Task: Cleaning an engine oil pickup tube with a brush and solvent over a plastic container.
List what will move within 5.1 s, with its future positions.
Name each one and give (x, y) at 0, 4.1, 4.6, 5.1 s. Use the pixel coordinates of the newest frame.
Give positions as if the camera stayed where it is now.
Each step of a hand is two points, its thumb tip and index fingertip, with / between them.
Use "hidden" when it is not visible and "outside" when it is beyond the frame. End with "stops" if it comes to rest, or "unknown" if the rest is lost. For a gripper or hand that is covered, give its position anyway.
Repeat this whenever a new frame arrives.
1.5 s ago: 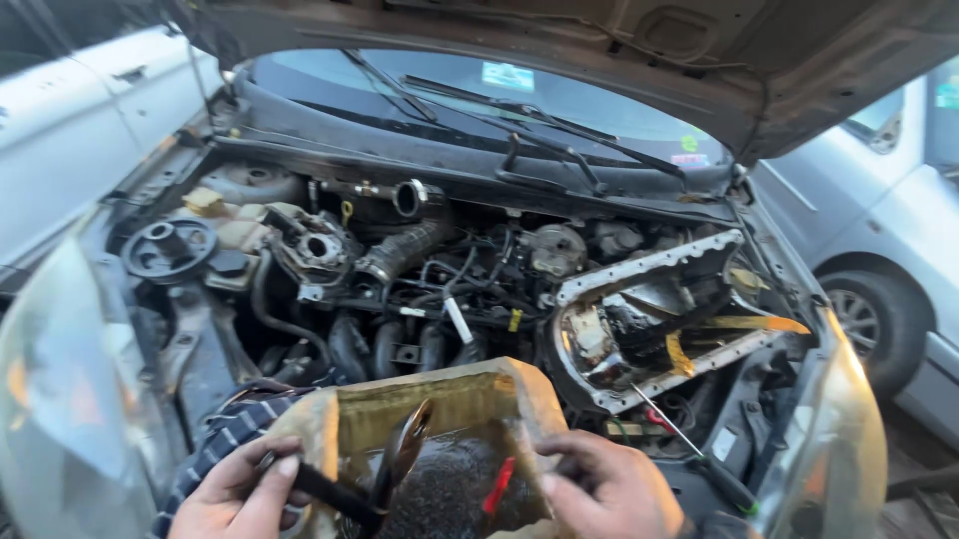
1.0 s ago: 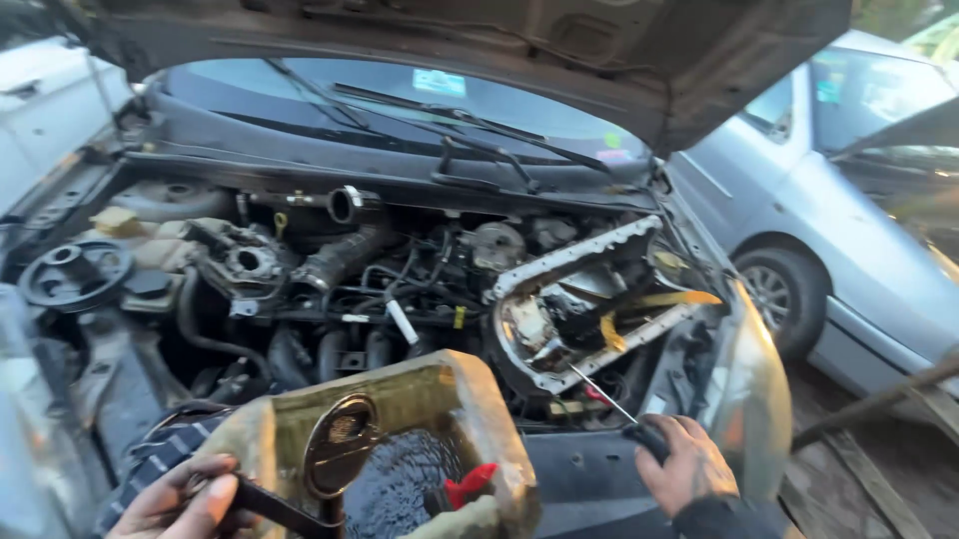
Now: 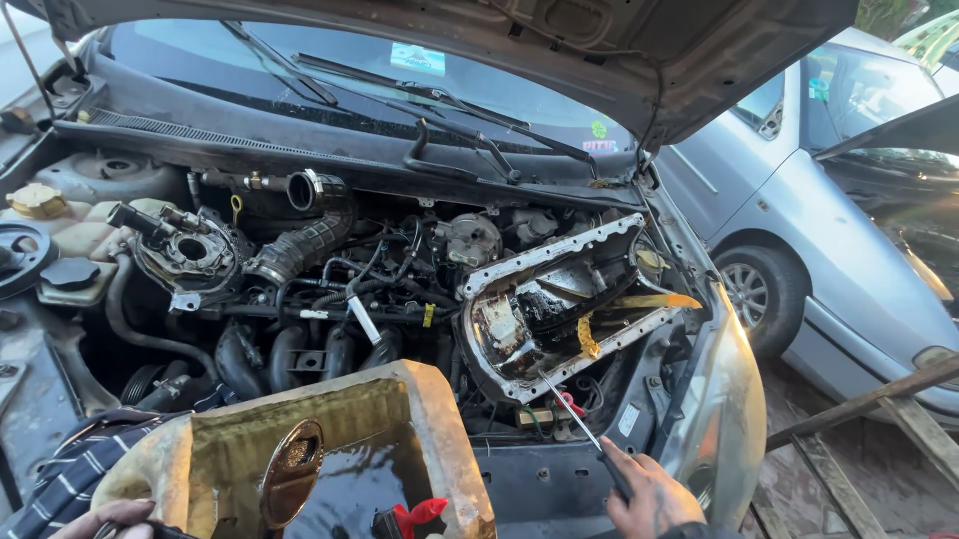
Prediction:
screwdriver with black and green handle: (598, 446) (463, 494) (438, 521) (425, 520)
right hand: (616, 494)/(605, 431) (519, 526)/(481, 505) outside/(501, 528) (536, 538)/(505, 523)

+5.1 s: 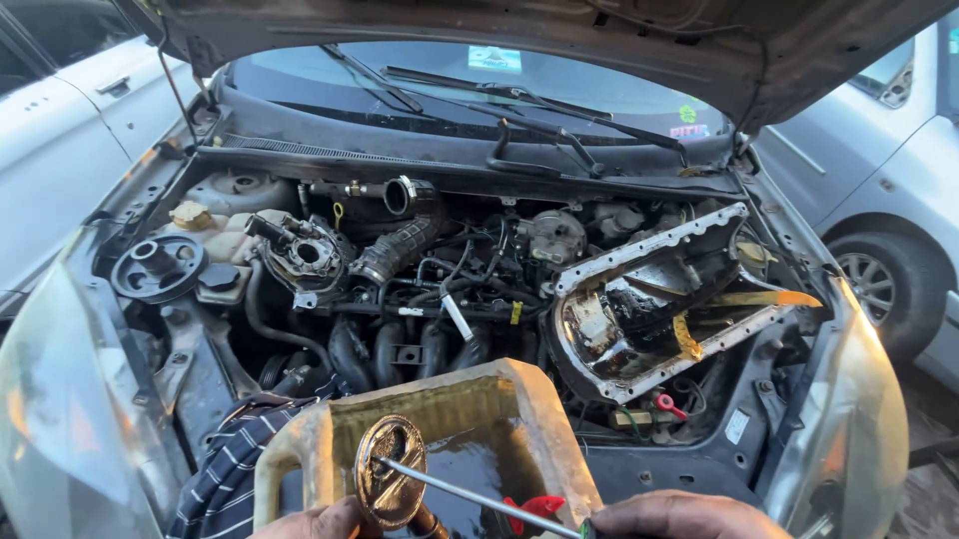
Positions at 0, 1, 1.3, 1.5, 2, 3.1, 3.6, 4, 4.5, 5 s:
metal oil pickup tube with strainer: (399, 499) (419, 520) (426, 524) (425, 520) (431, 520) (428, 514) (428, 517) (428, 513) (429, 508) (425, 505)
screwdriver with black and green handle: (532, 520) (551, 528) (558, 488) (551, 531) outside (591, 469) (573, 452) (576, 457) (569, 484) (574, 487)
left hand: (356, 534)/(374, 531) outside/(387, 514) (368, 538)/(381, 525) outside/(385, 525) outside/(385, 525) outside/(392, 519) outside/(382, 528) outside/(381, 523) outside/(387, 517) outside/(388, 515)
right hand: outside/(610, 530) (608, 512)/(549, 490) (587, 501)/(565, 462) (627, 524)/(581, 488) outside/(554, 507) (620, 483)/(614, 419) (604, 458)/(594, 405) (607, 478)/(597, 417) (579, 518)/(565, 451) (568, 506)/(560, 465)

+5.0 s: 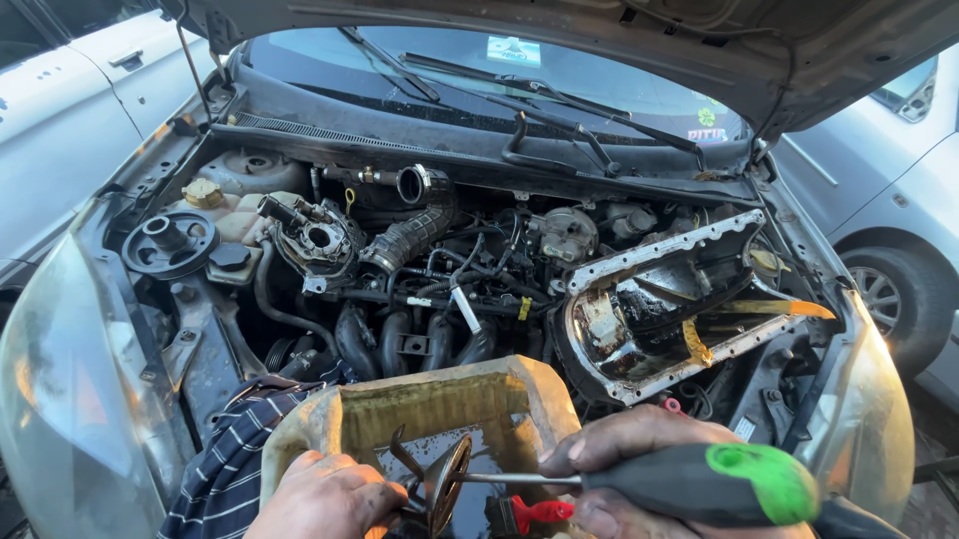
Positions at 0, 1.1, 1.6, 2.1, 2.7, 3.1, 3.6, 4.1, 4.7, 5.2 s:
metal oil pickup tube with strainer: (436, 488) (440, 497) (430, 464) (416, 464) (414, 472) (416, 477) (419, 468) (427, 466) (422, 469) (418, 469)
screwdriver with black and green handle: (607, 482) (591, 396) (612, 456) (591, 455) (600, 434) (596, 424) (593, 429) (592, 421) (599, 423) (588, 441)
right hand: (601, 500)/(593, 459) (611, 381)/(581, 368) (608, 463)/(601, 431) (609, 478)/(608, 447) (626, 453)/(611, 414) (625, 442)/(608, 407) (617, 457)/(607, 424) (611, 449)/(593, 420) (622, 450)/(607, 412) (611, 463)/(601, 419)

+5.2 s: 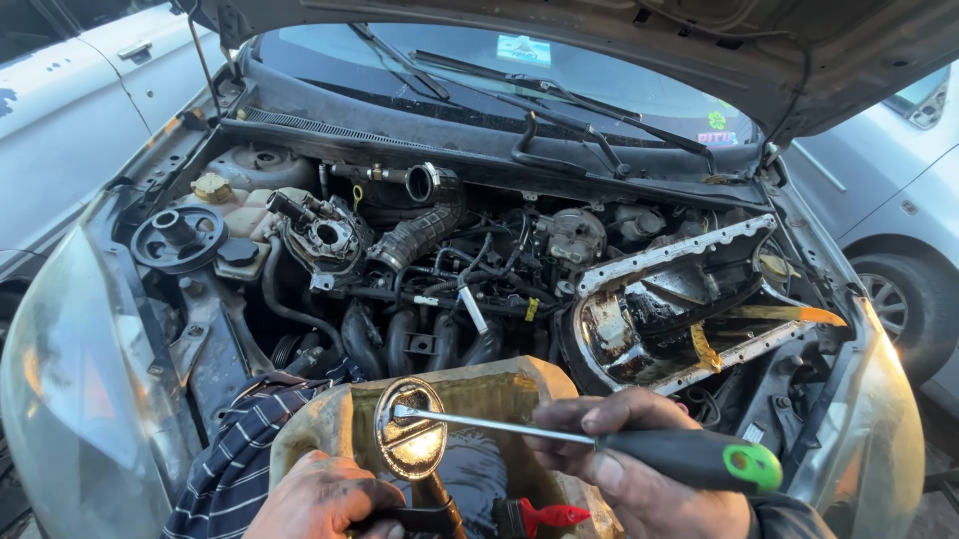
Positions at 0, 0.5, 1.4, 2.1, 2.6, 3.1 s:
screwdriver with black and green handle: (593, 442) (600, 449) (557, 475) (605, 438) (602, 442) (602, 447)
right hand: (617, 465)/(606, 420) (613, 466)/(592, 435) (567, 517)/(555, 490) (615, 461)/(592, 434) (603, 466)/(585, 443) (587, 483)/(570, 465)

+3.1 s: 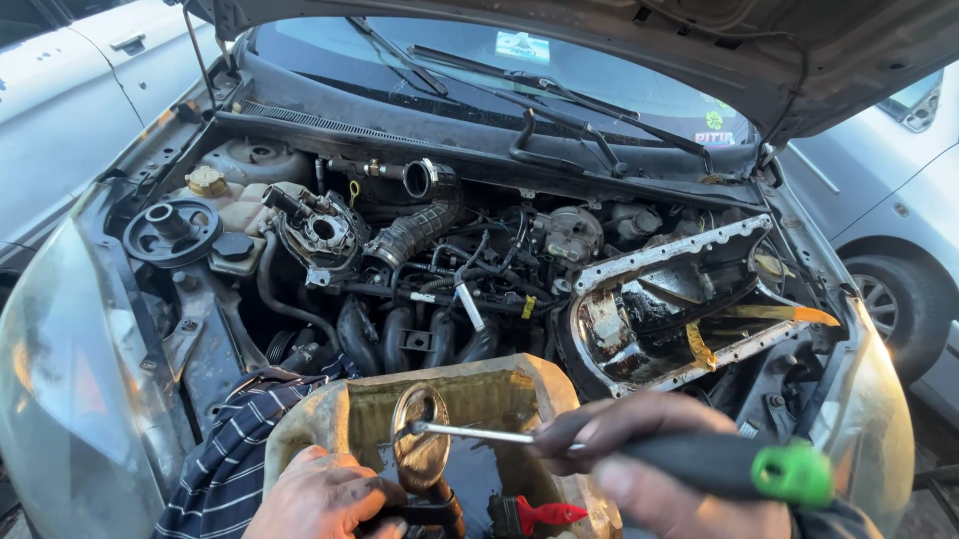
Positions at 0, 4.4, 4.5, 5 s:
metal oil pickup tube with strainer: (429, 475) hidden (400, 466) (418, 462)
screwdriver with black and green handle: (607, 449) (730, 477) (727, 475) (708, 434)
red-handled paintbrush: (532, 515) (532, 515) (532, 515) (499, 500)
right hand: (592, 485)/(575, 467) (726, 526)/(743, 483) (712, 509)/(734, 468) (529, 507)/(513, 490)

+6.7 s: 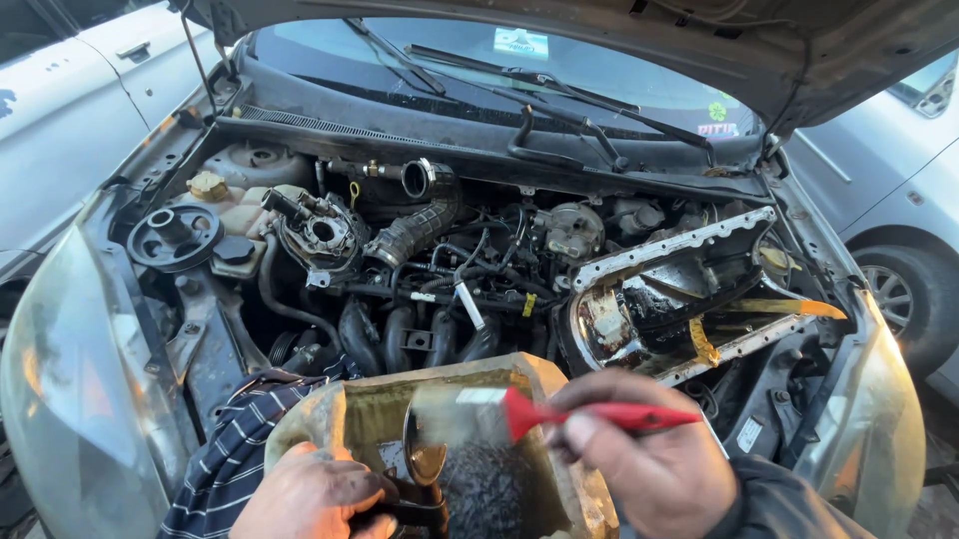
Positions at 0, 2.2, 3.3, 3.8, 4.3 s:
red-handled paintbrush: (536, 415) (484, 488) (535, 442) (572, 436) (561, 420)
left hand: (379, 531)/(373, 502) outside (389, 532)/(381, 504) (392, 534)/(389, 506) (387, 531)/(376, 505)
right hand: (576, 421)/(552, 406) (494, 497)/(494, 479) (582, 424)/(557, 413) (582, 434)/(564, 430) (586, 436)/(565, 427)

